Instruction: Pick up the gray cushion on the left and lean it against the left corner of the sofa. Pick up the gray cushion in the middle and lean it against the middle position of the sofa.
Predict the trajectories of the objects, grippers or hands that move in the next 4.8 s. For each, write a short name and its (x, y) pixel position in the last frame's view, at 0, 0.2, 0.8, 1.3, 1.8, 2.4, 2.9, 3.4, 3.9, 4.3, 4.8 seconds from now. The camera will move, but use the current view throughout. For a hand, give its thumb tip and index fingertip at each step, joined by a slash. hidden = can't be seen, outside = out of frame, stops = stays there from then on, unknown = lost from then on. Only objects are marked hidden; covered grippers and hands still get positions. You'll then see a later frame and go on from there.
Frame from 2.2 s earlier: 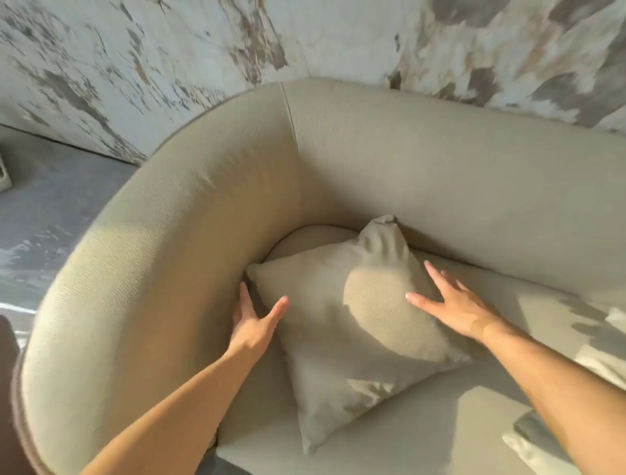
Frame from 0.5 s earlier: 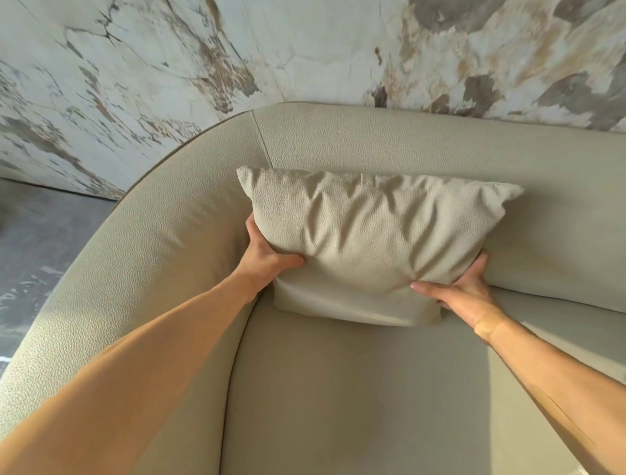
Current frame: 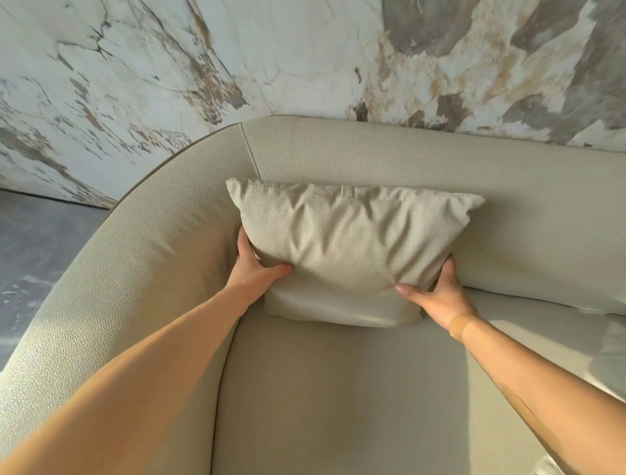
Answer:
gray square cushion: (350, 253) (314, 246) stops
light gray square cushion: (610, 367) (610, 367) (610, 367) (610, 367) (610, 367) outside outside (586, 473) (624, 359) (600, 304) (604, 310)
left hand: (294, 269)/(249, 225) (298, 269)/(236, 225) (461, 366)/(334, 223) outside outside outside/(595, 400) outside (605, 436)/(557, 361) (569, 398)/(509, 333) (538, 368)/(492, 325) (542, 353)/(502, 313)
right hand: (395, 288)/(437, 253) (410, 290)/(458, 249) outside outside outside outside outside outside outside outside outside

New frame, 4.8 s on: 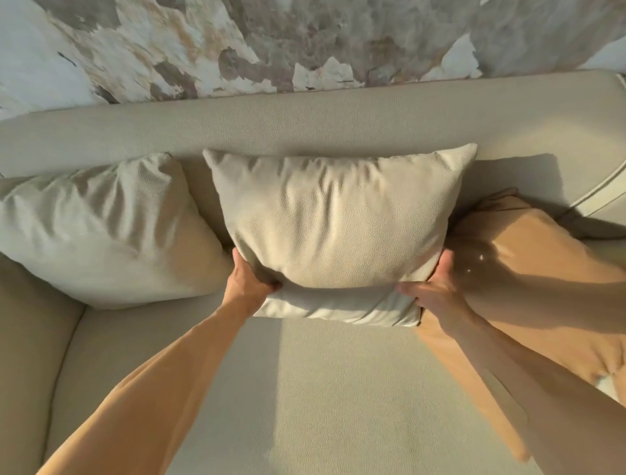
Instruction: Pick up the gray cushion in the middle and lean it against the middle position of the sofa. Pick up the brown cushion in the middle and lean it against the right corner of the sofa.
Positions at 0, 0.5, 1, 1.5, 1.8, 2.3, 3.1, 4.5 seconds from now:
light gray square cushion: (335, 233) (328, 238) (315, 241) stops
brown square cushion: (528, 299) (528, 299) (528, 299) (528, 299) (528, 299) (528, 299) (528, 299) outside
left hand: (283, 282)/(250, 256) (277, 285)/(248, 262) (274, 289)/(231, 235) (313, 363)/(263, 219) outside/(578, 225) outside (588, 369)/(477, 301) outside
right hand: (393, 289)/(423, 259) (385, 278)/(411, 253) (377, 289)/(419, 238) (539, 421)/outside outside unknown

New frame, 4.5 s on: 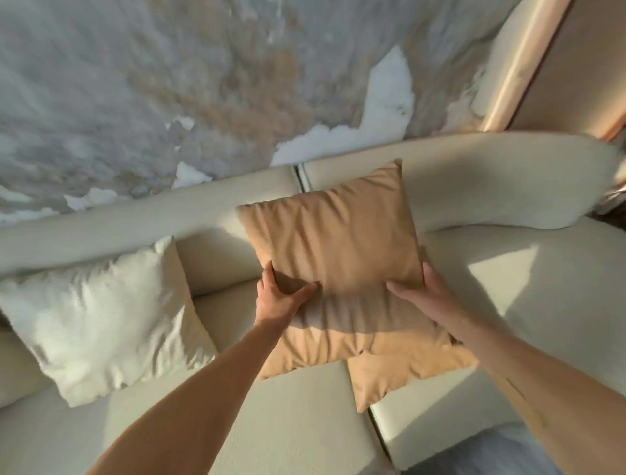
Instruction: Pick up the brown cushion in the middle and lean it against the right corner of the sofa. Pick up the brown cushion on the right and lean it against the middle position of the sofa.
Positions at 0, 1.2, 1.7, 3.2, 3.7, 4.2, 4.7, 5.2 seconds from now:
brown square cushion: (342, 272) outside (618, 172) (486, 222) (494, 231) stops
brown square cushion: (406, 364) (406, 364) (406, 364) (406, 364) (406, 364) (406, 364) (406, 364) (388, 330)
left hand: (320, 283)/(275, 259) outside outside (530, 228)/(501, 212) (524, 240)/(482, 225) (434, 292)/(389, 283) (383, 317)/(344, 308) (367, 313)/(336, 316)
right hand: (385, 279)/(409, 262) outside outside (570, 227)/(582, 210) (556, 237)/(552, 220) (498, 264)/(491, 241) (449, 288)/(447, 265) (424, 289)/(429, 273)

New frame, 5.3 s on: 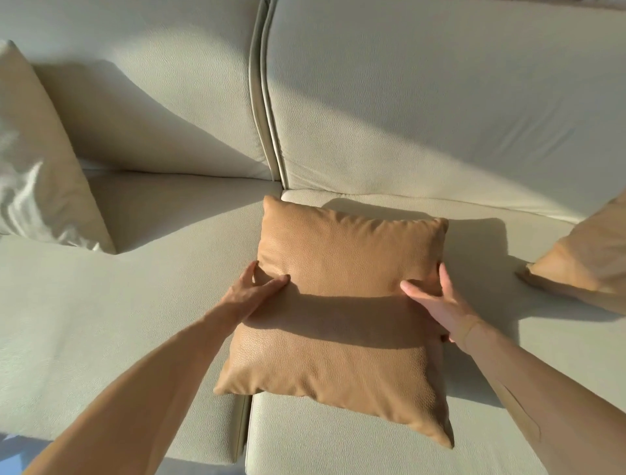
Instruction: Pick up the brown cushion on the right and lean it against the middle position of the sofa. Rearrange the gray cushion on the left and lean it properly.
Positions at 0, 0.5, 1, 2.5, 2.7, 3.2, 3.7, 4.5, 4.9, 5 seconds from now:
brown square cushion: (344, 311) (347, 292) (358, 174) (361, 198) stops
left hand: (291, 275)/(260, 260) (286, 267)/(255, 241) (287, 195)/(250, 170) unknown
right hand: (401, 282)/(437, 264) (405, 270)/(449, 244) (422, 189)/(480, 144) unknown

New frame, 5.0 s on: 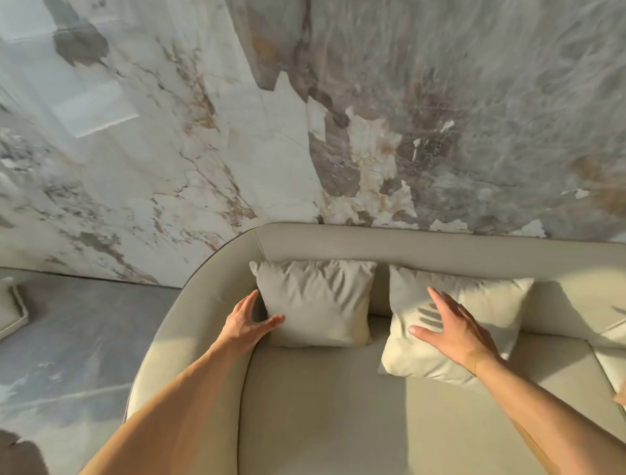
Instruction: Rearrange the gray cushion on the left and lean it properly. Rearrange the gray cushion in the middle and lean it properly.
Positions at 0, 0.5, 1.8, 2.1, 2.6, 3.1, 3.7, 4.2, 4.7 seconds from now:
left hand: (284, 314)/(258, 288) (276, 308)/(257, 287) (274, 294)/(266, 286) (269, 293)/(262, 288) (276, 300)/(262, 297) (329, 304)/(310, 285) (435, 315)/(397, 291) (429, 321)/(390, 292) (440, 315)/(405, 291)
right hand: (407, 328)/(430, 286) (360, 315)/(382, 291) (339, 313)/(356, 301) (337, 312)/(352, 302) (347, 316)/(366, 291) (413, 331)/(439, 300) (531, 345)/(552, 314) (495, 330)/(525, 314) (509, 325)/(526, 310)

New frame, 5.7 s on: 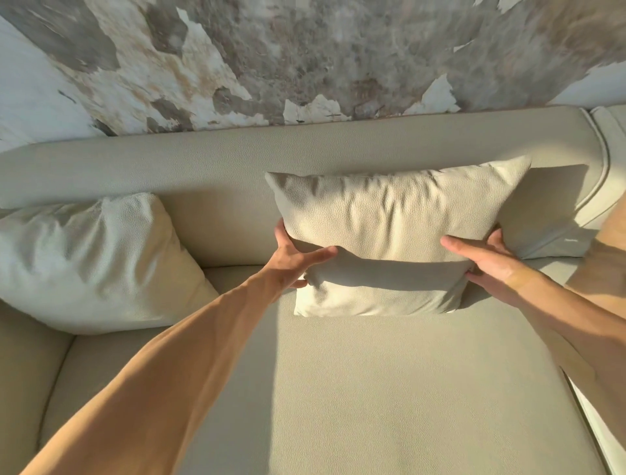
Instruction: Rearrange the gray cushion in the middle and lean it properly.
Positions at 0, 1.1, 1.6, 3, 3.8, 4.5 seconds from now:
light gray square cushion: (389, 242) (389, 245) (397, 244) (402, 241) (410, 251) (410, 251)
left hand: (336, 250)/(291, 220) (340, 240)/(284, 199) (358, 246)/(309, 225) (349, 242)/(293, 215) (491, 253)/(369, 98) unknown
right hand: (440, 238)/(476, 220) (454, 233)/(504, 197) (467, 234)/(486, 200) (469, 234)/(506, 202) outside unknown

